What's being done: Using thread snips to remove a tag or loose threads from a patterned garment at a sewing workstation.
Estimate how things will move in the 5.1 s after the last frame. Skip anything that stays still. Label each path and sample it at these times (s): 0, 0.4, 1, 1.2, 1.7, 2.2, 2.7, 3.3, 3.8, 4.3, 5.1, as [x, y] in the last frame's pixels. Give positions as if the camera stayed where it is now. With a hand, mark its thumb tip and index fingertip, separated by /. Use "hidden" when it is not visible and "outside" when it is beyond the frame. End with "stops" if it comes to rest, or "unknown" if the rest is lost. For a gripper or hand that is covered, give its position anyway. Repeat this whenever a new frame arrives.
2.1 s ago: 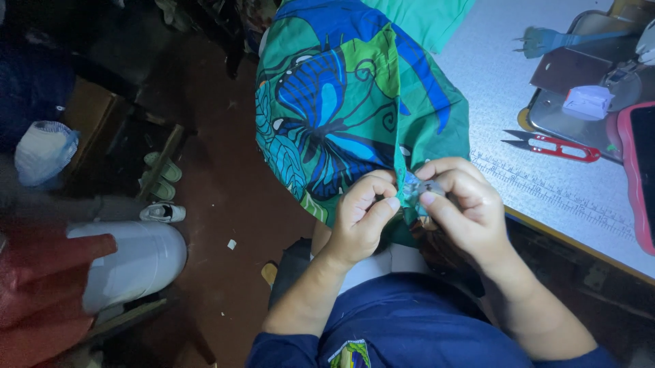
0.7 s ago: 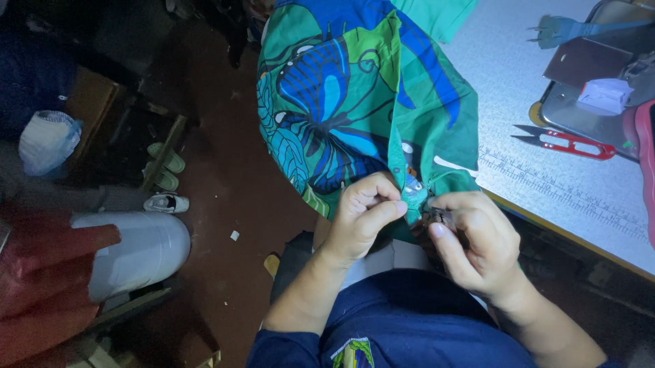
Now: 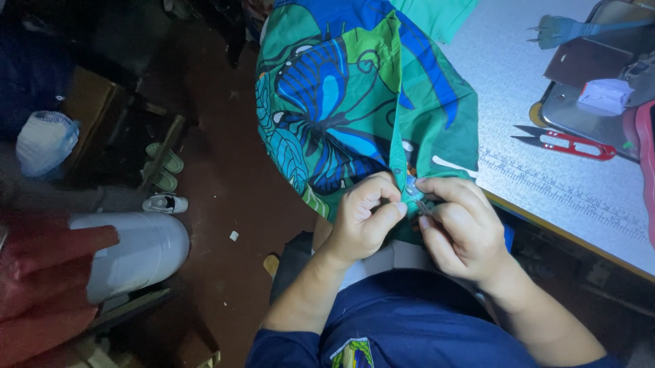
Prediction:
green and blue butterfly-print garment: [366, 110] [366, 110] [368, 110] [369, 110] [369, 110] [368, 111] [371, 119] [372, 126] [370, 126] [364, 121] [362, 123]
metal razor blade: [427, 210] [415, 215] [416, 215] [417, 215] [417, 213] [435, 208] [418, 244] hidden hidden [409, 213] [386, 264]
left hand: [406, 202]/[399, 206] [408, 207]/[401, 214] [409, 206]/[402, 213] [409, 205]/[403, 215] [409, 207]/[405, 217] [402, 204]/[394, 212] [385, 194]/[385, 193] [382, 210]/[387, 216] [386, 195]/[371, 207] [382, 203]/[376, 205] [368, 204]/[360, 207]
right hand: [422, 213]/[432, 223] [421, 218]/[428, 219] [426, 216]/[427, 223] [424, 216]/[427, 222] [425, 212]/[428, 220] [433, 214]/[446, 222] [419, 252]/[427, 252] [391, 277]/[406, 278] [388, 287]/[395, 283] [409, 219]/[423, 225] [389, 271]/[401, 269]

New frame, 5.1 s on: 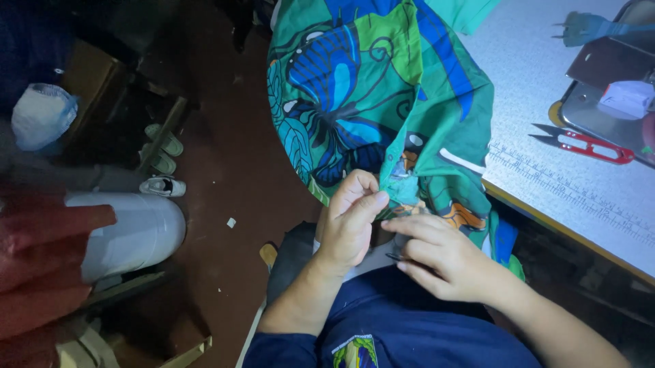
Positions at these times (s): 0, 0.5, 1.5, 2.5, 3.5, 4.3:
green and blue butterfly-print garment: [383, 112] [382, 107] [382, 106] [382, 113] [381, 115] [383, 126]
metal razor blade: [397, 257] [414, 204] [416, 202] [394, 239] [404, 221] [542, 159]
left hand: [383, 195]/[374, 198] [385, 200]/[381, 200] [388, 203]/[382, 206] [399, 195]/[386, 191] [396, 197]/[385, 197] [365, 109]/[360, 92]
right hand: [400, 264]/[411, 263] [414, 212]/[425, 216] [413, 208]/[425, 216] [394, 253]/[404, 254] [405, 229]/[409, 227] [542, 171]/[552, 173]

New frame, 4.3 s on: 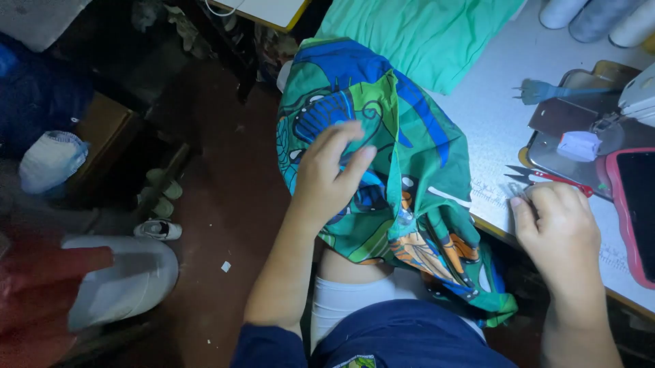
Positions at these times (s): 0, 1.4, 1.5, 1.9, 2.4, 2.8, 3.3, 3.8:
green and blue butterfly-print garment: [384, 164] [383, 184] [381, 184] [388, 184] [388, 183] [389, 180] [390, 176] [399, 169]
metal razor blade: [519, 191] [499, 265] [498, 261] [508, 256] [515, 200] [491, 193] [490, 198] [501, 216]
left hand: [369, 150]/[363, 137] [476, 215]/[463, 187] [473, 211]/[467, 177] [476, 216]/[474, 191] [473, 184]/[467, 186] [464, 184]/[463, 188] [468, 191]/[469, 188] [488, 203]/[480, 205]
right hand: [520, 202]/[529, 204] [501, 272]/[506, 285] [500, 266]/[503, 280] [503, 259]/[511, 275] [512, 204]/[505, 209] [486, 193]/[487, 205] [485, 203]/[484, 213] [493, 213]/[498, 230]

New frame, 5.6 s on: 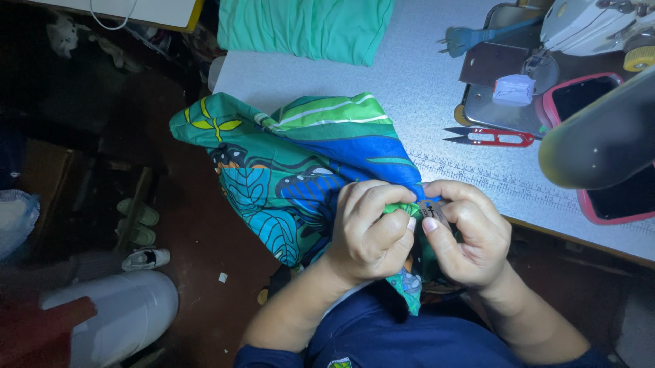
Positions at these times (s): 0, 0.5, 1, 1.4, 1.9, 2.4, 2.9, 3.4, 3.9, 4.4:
metal razor blade: [433, 213] [432, 211] [428, 213] [428, 212] [447, 212] [450, 219] [429, 221] [420, 221] [440, 210] [439, 211]
left hand: [411, 215]/[404, 226] [412, 216]/[405, 225] [412, 217]/[404, 226] [410, 217]/[405, 226] [406, 218]/[398, 221] [409, 214]/[404, 212] [400, 214]/[400, 228] [400, 213]/[401, 229] [393, 221]/[392, 229] [406, 207]/[401, 214]
right hand: [426, 212]/[438, 226] [423, 210]/[438, 232] [420, 213]/[439, 237] [422, 213]/[442, 237] [437, 219]/[460, 239] [440, 230]/[459, 247] [425, 224]/[443, 243] [419, 223]/[435, 243] [435, 213]/[456, 233] [431, 218]/[450, 233]

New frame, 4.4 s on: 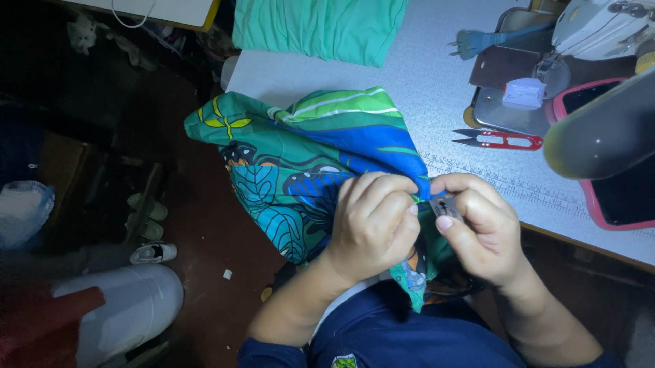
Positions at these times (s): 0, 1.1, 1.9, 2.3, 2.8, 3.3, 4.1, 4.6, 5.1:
green and blue butterfly-print garment: [332, 176] [327, 184] stops
metal razor blade: [445, 210] [418, 214] [414, 212] [413, 211] [416, 214] [420, 220] [423, 219] [423, 221] [410, 224]
left hand: [413, 203]/[408, 211] [400, 208]/[398, 216] [398, 208]/[397, 219] [398, 208]/[397, 219] [397, 209]/[394, 219] [401, 221]/[403, 220] [393, 222]/[389, 227] stops
right hand: [437, 216]/[456, 231] [417, 215]/[429, 233] [412, 215]/[426, 233] [412, 213]/[423, 231] [417, 215]/[429, 237] [420, 221]/[438, 243] [417, 221]/[439, 239] [415, 227]/[437, 243] [409, 228]/[418, 238]

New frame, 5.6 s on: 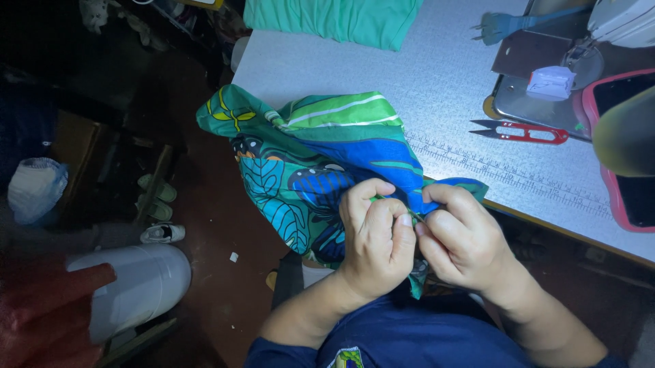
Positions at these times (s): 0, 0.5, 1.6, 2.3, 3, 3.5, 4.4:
metal razor blade: [419, 219] [416, 216] [422, 217] [416, 215] [420, 225] [412, 231] [412, 226]
right hand: [418, 221]/[426, 229] [417, 217]/[428, 229] [421, 219]/[431, 233] [413, 216]/[423, 230] [417, 229]/[431, 242] [411, 230]/[422, 240] [421, 224]/[420, 226]

